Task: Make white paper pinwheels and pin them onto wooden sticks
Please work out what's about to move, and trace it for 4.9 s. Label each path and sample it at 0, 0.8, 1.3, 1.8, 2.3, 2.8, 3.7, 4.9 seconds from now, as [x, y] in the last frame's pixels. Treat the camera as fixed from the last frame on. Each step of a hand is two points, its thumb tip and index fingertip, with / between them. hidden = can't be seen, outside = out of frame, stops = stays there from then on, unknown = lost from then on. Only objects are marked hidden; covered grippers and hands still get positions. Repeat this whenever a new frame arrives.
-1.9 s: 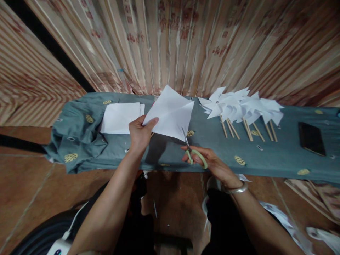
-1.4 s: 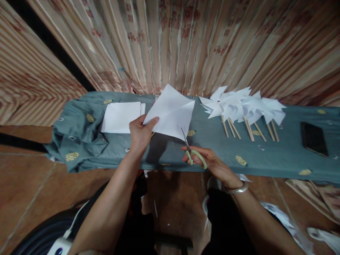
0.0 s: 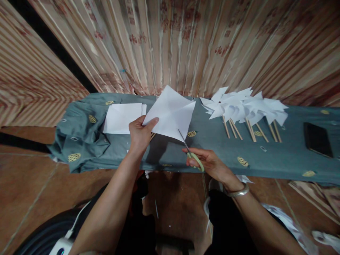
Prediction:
creased white paper square: [171, 112] [175, 115] [178, 117] [178, 116] [177, 116] [181, 120] stops
left hand: [161, 118]/[157, 120] [163, 121]/[160, 121] [166, 123]/[164, 122] [165, 123]/[163, 122] [165, 123]/[163, 121] [169, 126]/[166, 124] stops
right hand: [187, 163]/[181, 152] [188, 162]/[181, 153] [189, 159]/[182, 152] [189, 160]/[182, 152] [188, 160]/[182, 152] [189, 157]/[190, 157] [187, 159]/[189, 155] [187, 159]/[188, 154]

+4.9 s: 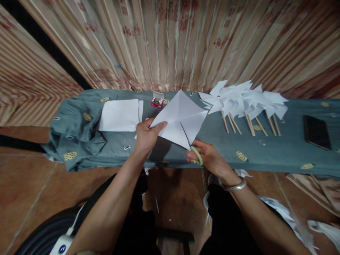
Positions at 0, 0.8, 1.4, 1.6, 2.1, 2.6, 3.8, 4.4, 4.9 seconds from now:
creased white paper square: [180, 118] [183, 132] [194, 128] [206, 119] [186, 118] [172, 107] stops
green-handled scissors: [191, 146] [228, 127] [222, 126] [225, 121] [210, 123] [198, 136] [183, 150] stops
left hand: [167, 123]/[165, 122] [172, 131]/[168, 130] [175, 123]/[177, 120] [190, 135]/[184, 122] [193, 130]/[185, 125] [174, 118]/[164, 112] stops
right hand: [185, 155]/[186, 150] [213, 136]/[216, 124] [209, 134]/[211, 126] [211, 126]/[214, 122] [198, 127]/[201, 121] [187, 141]/[187, 135] [177, 157]/[175, 154] stops

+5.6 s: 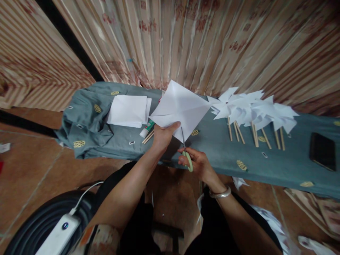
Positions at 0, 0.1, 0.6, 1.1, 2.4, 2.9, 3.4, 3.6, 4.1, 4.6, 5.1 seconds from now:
creased white paper square: [180, 110] [180, 111] [179, 110] [181, 112] [186, 118] [187, 119] [186, 120] [186, 121] [173, 110] [196, 138] [205, 126]
green-handled scissors: [185, 150] [186, 150] [186, 150] [187, 149] [191, 147] [191, 147] [191, 147] [191, 148] [199, 150] [228, 135] [234, 133]
left hand: [180, 122]/[173, 114] [181, 123]/[173, 114] [180, 122]/[174, 117] [182, 125]/[178, 123] [186, 132]/[183, 129] [185, 132]/[183, 130] [185, 133]/[184, 131] [185, 133]/[183, 131] [175, 122]/[170, 121] [183, 146]/[183, 144] [189, 133]/[188, 134]
right hand: [177, 159]/[177, 153] [177, 159]/[177, 153] [177, 158]/[178, 153] [179, 157]/[178, 152] [182, 153]/[184, 157] [181, 152]/[184, 157] [181, 152]/[184, 158] [180, 152]/[183, 158] [194, 154]/[189, 151] [218, 140]/[214, 136] [216, 134]/[218, 133]

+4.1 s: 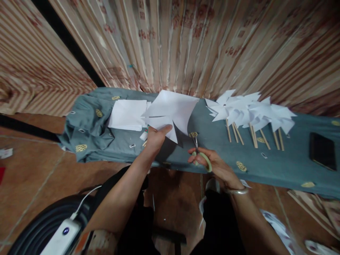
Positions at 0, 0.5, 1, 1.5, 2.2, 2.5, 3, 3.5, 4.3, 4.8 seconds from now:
creased white paper square: [172, 113] [195, 140] [203, 128] [193, 130] [173, 111] [179, 115] stops
green-handled scissors: [198, 152] [226, 137] [231, 134] [218, 135] [193, 155] stops
left hand: [174, 125]/[169, 124] [183, 148]/[183, 146] [188, 135]/[187, 137] [199, 141]/[193, 134] [179, 126]/[174, 124] [181, 130]/[176, 129] [182, 131]/[178, 127] [182, 131]/[178, 124] [181, 130]/[177, 129] [180, 130]/[176, 129]
right hand: [194, 156]/[188, 153] [216, 141]/[213, 138] [214, 136]/[217, 135] [204, 135]/[204, 133] [190, 163]/[183, 159] [191, 162]/[186, 160] [190, 161]/[186, 161] [189, 162]/[185, 161] [188, 163]/[185, 160] [185, 163]/[184, 159]

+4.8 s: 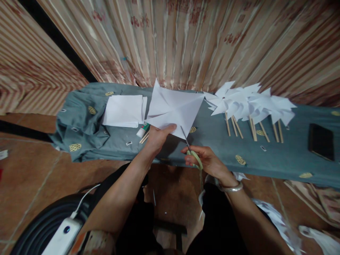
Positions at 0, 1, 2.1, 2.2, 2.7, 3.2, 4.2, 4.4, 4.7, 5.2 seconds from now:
creased white paper square: [174, 110] [178, 114] [181, 119] [181, 119] [181, 119] [181, 120] [181, 121] [181, 121] [181, 119] [177, 122]
left hand: [177, 125]/[173, 125] [180, 130]/[176, 121] [183, 133]/[179, 126] [183, 134]/[179, 127] [183, 134]/[178, 126] [183, 136]/[179, 128] [183, 135]/[179, 128] [183, 136]/[179, 128] [183, 135]/[179, 128] [177, 128]/[174, 122]
right hand: [183, 160]/[182, 155] [182, 158]/[183, 154] [182, 157]/[182, 144] [183, 157]/[182, 143] [182, 157]/[181, 143] stops

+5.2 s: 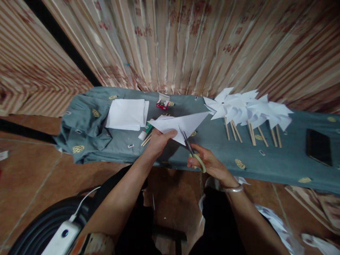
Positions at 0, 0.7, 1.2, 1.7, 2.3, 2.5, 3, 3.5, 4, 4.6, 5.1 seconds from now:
creased white paper square: [178, 125] [185, 134] [196, 131] [191, 127] [171, 115] [164, 111] [172, 114] [172, 115] [172, 115] [171, 114] [170, 114]
green-handled scissors: [192, 152] [216, 137] [222, 134] [212, 130] [195, 141] [187, 154] [184, 156] [184, 156] stops
left hand: [178, 131]/[175, 126] [183, 138]/[182, 135] [187, 135]/[186, 132] [200, 140]/[195, 135] [176, 126]/[168, 120] [170, 122]/[161, 115] [175, 127]/[169, 124] stops
right hand: [185, 163]/[183, 149] [205, 143]/[214, 127] [209, 137]/[212, 131] [204, 131]/[208, 125] [184, 147]/[186, 140] [178, 162]/[178, 156] [178, 164]/[176, 162] stops

